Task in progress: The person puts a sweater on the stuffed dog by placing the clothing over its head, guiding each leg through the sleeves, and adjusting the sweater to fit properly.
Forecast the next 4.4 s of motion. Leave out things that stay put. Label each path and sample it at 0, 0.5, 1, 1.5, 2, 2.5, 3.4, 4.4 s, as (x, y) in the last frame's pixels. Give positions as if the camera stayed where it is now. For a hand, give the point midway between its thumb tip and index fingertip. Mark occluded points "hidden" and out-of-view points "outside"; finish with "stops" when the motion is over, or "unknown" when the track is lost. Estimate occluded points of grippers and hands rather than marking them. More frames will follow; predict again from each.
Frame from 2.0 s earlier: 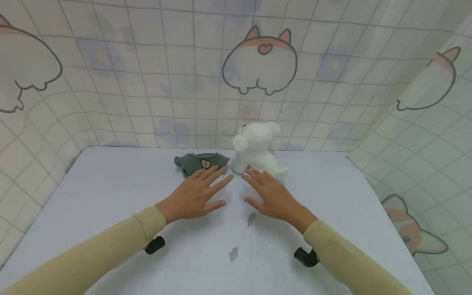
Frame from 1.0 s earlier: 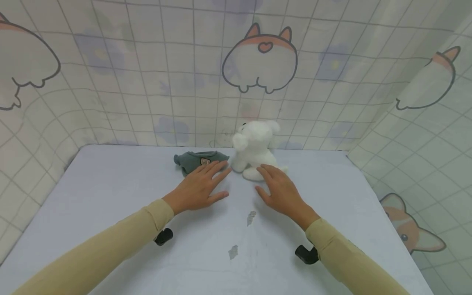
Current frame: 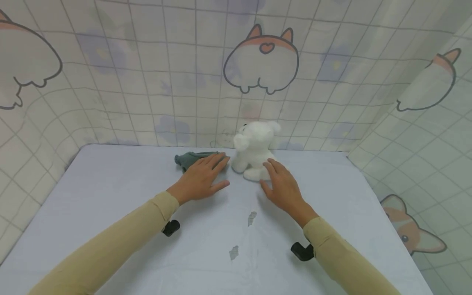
left hand: (228, 170) (231, 168) (235, 166) (236, 164) (241, 162) (243, 161) (244, 160) (239, 155)
right hand: (261, 171) (262, 167) (261, 165) (261, 164) (264, 163) (263, 159) (260, 157) (263, 159)

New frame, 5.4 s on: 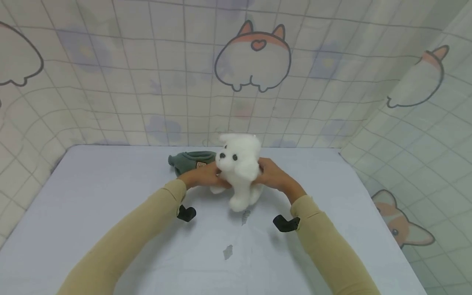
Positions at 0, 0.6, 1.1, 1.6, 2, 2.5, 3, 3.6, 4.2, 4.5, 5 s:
white stuffed dog: (240, 170) (237, 162) (237, 156) (244, 157) (247, 157) (248, 159) (248, 159) (247, 158) stops
left hand: (234, 173) (233, 175) (232, 169) (238, 166) (235, 162) (238, 163) (236, 161) (236, 161) (231, 163) (229, 165) (226, 172)
right hand: (246, 172) (242, 165) (247, 163) (250, 168) (253, 168) (252, 171) (252, 173) (251, 172) (252, 171) (255, 169) (255, 179)

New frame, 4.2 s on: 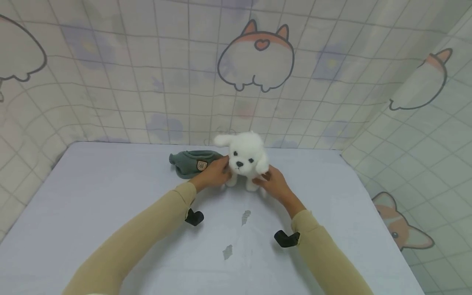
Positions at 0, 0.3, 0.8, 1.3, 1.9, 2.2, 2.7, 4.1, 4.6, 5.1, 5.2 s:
left hand: (232, 163) (230, 165) (227, 172) (223, 181) (214, 181) (212, 179) (206, 175) (189, 161) stops
right hand: (253, 171) (256, 169) (256, 179) (244, 185) (230, 186) (227, 185) (220, 184) (210, 169) unknown

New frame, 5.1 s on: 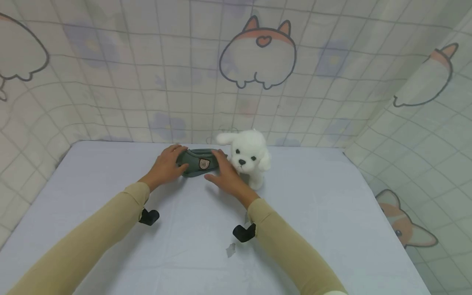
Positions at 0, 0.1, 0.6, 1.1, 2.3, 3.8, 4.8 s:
small green sweater with badge: (198, 162) (199, 162) (198, 164) (197, 174) (194, 184) (201, 187) (223, 194)
left hand: (189, 155) (190, 156) (188, 167) (185, 177) (190, 173) (194, 174) (215, 179)
right hand: (209, 162) (209, 161) (208, 160) (206, 162) (206, 176) (215, 178) (237, 183)

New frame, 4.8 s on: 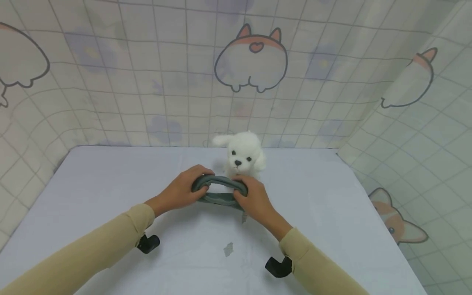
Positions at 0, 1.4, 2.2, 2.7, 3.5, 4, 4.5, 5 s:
small green sweater with badge: (220, 193) (238, 168) (239, 167) (240, 168) stops
left hand: (212, 180) (227, 158) (228, 148) (229, 151) (230, 153) (229, 149) stops
right hand: (233, 183) (252, 160) (252, 154) (250, 155) (254, 153) (254, 151) (256, 147) (255, 151)

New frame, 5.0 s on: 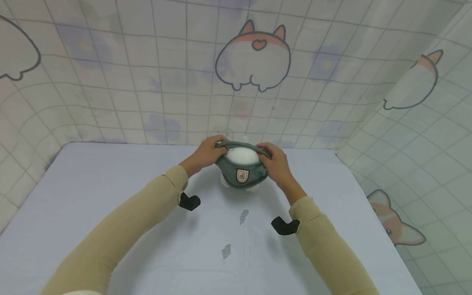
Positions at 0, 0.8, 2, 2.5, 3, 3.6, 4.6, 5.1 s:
left hand: (228, 147) (222, 156) (229, 159) (227, 155) (231, 157) (229, 160) (225, 157) (222, 150)
right hand: (255, 151) (254, 162) (256, 155) (257, 154) (251, 161) (248, 168) (252, 164) (257, 162)

